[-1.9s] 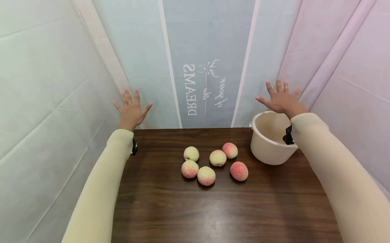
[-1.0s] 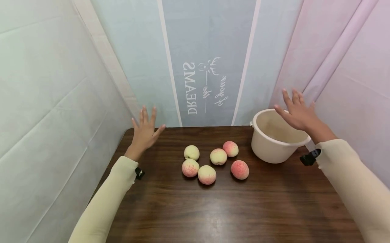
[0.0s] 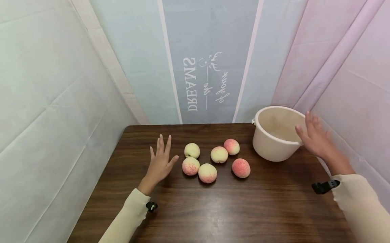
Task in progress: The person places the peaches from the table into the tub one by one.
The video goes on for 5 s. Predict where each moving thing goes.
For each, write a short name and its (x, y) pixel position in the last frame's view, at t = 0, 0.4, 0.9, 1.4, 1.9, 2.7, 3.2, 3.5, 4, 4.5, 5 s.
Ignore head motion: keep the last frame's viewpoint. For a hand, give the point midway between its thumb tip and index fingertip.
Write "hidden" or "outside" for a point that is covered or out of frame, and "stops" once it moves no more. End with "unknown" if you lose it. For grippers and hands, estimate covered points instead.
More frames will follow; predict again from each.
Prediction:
cream plastic tub: (280, 134) (280, 134) (281, 134) (279, 139) (275, 146) (266, 154) (261, 157) (261, 157) (261, 157) (259, 158) (255, 159)
red and yellow peach: (241, 168) (241, 168) (241, 168) (241, 168) (241, 168) (233, 173) (226, 173) (226, 173) (226, 173) (225, 177) (223, 182)
left hand: (176, 146) (184, 155) (189, 160) (192, 164) (192, 164) stops
right hand: (309, 119) (311, 124) (313, 127) (313, 133) (310, 141) (301, 151) (295, 154) (294, 154) (294, 155) (292, 156) (287, 157)

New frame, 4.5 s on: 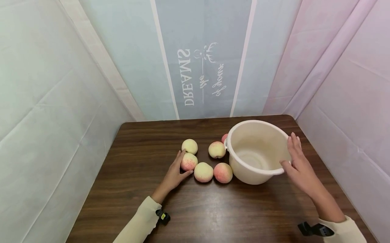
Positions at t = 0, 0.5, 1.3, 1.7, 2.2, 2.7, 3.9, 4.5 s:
pink and yellow peach: (190, 162) (189, 162) (185, 158) (186, 154) (199, 147) (215, 141) (241, 142) (245, 162)
left hand: (191, 161) (191, 162) (188, 159) (188, 155) (201, 147) (218, 141) (245, 143) (249, 146)

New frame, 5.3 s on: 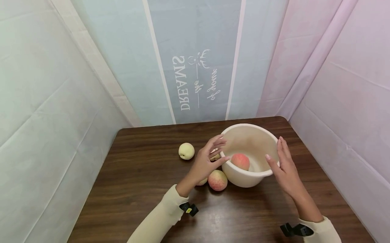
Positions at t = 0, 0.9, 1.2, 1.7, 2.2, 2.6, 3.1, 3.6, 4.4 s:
left hand: (229, 147) (201, 160) (196, 165) (196, 172) (197, 173) stops

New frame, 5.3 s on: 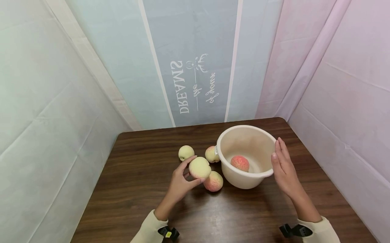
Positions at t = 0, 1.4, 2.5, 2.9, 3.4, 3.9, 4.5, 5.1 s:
pale yellow peach with pink blush: (200, 169) (212, 164) (225, 155) (227, 155) (228, 153) (241, 160) stops
left hand: (202, 169) (217, 165) (228, 155) (231, 155) (234, 153) (234, 151) (232, 153) (222, 160)

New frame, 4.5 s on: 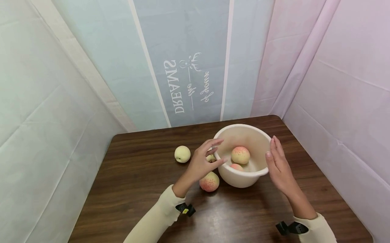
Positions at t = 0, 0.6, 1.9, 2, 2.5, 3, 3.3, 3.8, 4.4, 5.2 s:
left hand: (228, 151) (218, 158) (207, 175) (207, 177) (210, 181) (213, 181) (213, 182) (212, 182) (209, 177) (211, 175)

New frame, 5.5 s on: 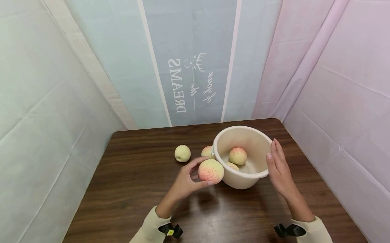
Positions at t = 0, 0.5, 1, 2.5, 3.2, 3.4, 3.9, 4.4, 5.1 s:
red and yellow peach: (211, 171) (216, 168) (220, 162) (234, 136) (235, 131) (249, 153) stops
left hand: (214, 172) (218, 168) (223, 162) (239, 138) (239, 132) (238, 131) (234, 130) (221, 132) (205, 140)

